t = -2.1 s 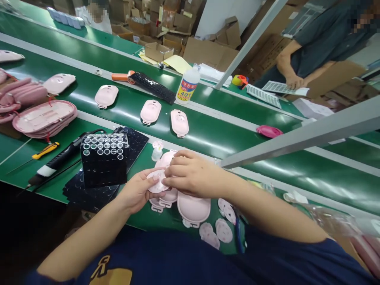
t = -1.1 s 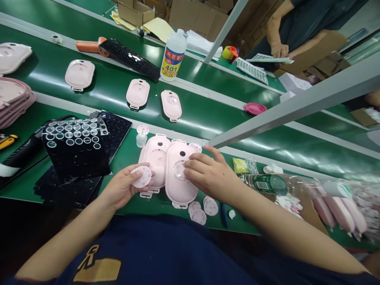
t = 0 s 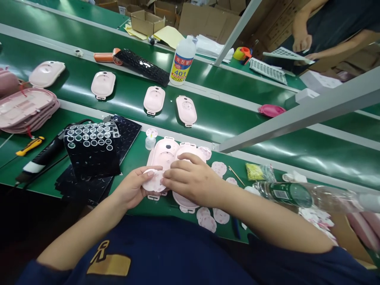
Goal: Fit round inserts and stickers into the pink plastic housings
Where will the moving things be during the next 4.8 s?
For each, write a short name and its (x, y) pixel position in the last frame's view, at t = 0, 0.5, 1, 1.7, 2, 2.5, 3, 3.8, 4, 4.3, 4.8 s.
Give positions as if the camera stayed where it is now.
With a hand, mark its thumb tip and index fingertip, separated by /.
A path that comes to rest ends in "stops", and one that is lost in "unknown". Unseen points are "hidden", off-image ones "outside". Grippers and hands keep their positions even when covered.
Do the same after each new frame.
stack of round patterned inserts: (154, 180) (139, 170) (138, 170) (138, 171) (138, 171) (141, 172) (149, 167) (143, 171) (140, 168) (138, 164) (140, 162)
left hand: (158, 173)/(160, 169) (144, 164)/(143, 160) (143, 164)/(143, 161) (141, 165)/(143, 162) (141, 165)/(143, 162) (145, 165)/(147, 160) (154, 164)/(156, 155) (147, 167)/(153, 158) (142, 164)/(147, 158) (140, 159)/(144, 154) (144, 157)/(146, 153)
right hand: (169, 181)/(163, 181) (172, 159)/(171, 162) (167, 177)/(165, 164) (172, 185)/(168, 168) (179, 185)/(166, 168) (162, 169)/(157, 161) (163, 171)/(155, 168) (154, 170)/(151, 167) (171, 132)/(162, 134) (186, 98)/(180, 97) (190, 113)/(183, 106)

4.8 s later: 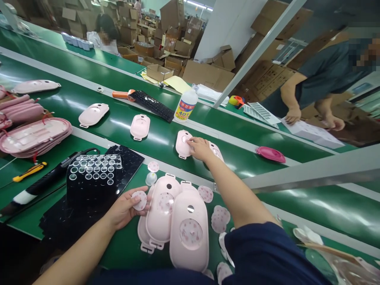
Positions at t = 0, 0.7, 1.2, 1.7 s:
right hand: (192, 149)/(186, 142) (194, 157)/(190, 148) (204, 259)/(209, 251) (206, 263)/(207, 249)

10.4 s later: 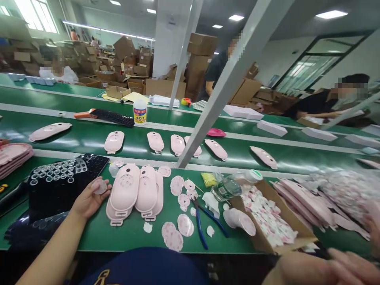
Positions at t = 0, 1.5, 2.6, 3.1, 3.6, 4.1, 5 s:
stack of round patterned inserts: (100, 187) (104, 178) (103, 176) (99, 189) (97, 189) (97, 182) hidden
round patterned insert: hidden hidden hidden hidden (140, 144) (139, 143) (156, 144)
left hand: (103, 184)/(101, 178) (105, 175)/(106, 169) (103, 174)/(106, 169) (102, 179)/(108, 178) (97, 180)/(104, 179) (100, 182)/(99, 176) (122, 198)/(129, 191)

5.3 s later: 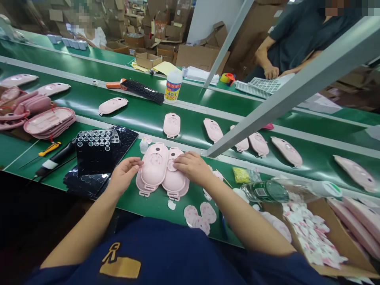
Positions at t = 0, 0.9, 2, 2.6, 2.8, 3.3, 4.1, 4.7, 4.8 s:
pink plastic housing: (154, 165) (149, 170) (156, 181) (195, 196) (211, 200) (192, 193) (177, 185) (161, 180) (133, 170)
round patterned insert: (156, 160) (151, 167) (155, 179) (192, 201) (213, 207) (193, 195) (178, 192) (160, 187) (135, 178)
left hand: (141, 166)/(140, 161) (147, 171)/(143, 158) (145, 190)/(142, 168) (157, 177)/(165, 166) (166, 189)/(181, 193) (190, 202)/(192, 182) (175, 191)/(170, 175) (155, 190)/(150, 173) (135, 182)/(128, 167)
right hand: (179, 164)/(173, 167) (182, 185)/(170, 168) (170, 207)/(165, 173) (223, 215)/(217, 183) (244, 190)/(239, 168) (223, 184)/(220, 158) (186, 199)/(197, 170) (174, 192)/(187, 163) (173, 180)/(186, 153)

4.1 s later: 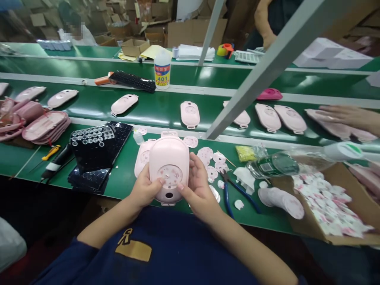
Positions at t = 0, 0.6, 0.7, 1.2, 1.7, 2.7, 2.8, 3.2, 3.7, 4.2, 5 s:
pink plastic housing: (169, 169) (150, 167) (121, 161) (91, 173) (143, 168) (174, 180) stops
small clear glue bottle: (138, 137) (138, 137) (137, 137) (132, 135) (189, 193) (225, 223) (224, 223) (220, 219) (225, 221) stops
round patterned insert: (170, 176) (150, 174) (124, 168) (92, 174) (146, 179) (175, 198) (174, 198) stops
left hand: (166, 175)/(162, 161) (145, 177)/(140, 161) (123, 171)/(117, 159) (88, 179)/(85, 168) (141, 184)/(137, 165) (166, 203)/(167, 176) (167, 203)/(167, 176) (164, 201)/(165, 174) (167, 200)/(167, 173) stops
right hand: (176, 182)/(188, 152) (163, 176)/(175, 146) (162, 165)/(173, 135) (128, 140)/(131, 134) (189, 202)/(181, 181) (222, 226)/(208, 208) (221, 224)/(208, 207) (218, 221)/(205, 204) (222, 223)/(209, 206) stops

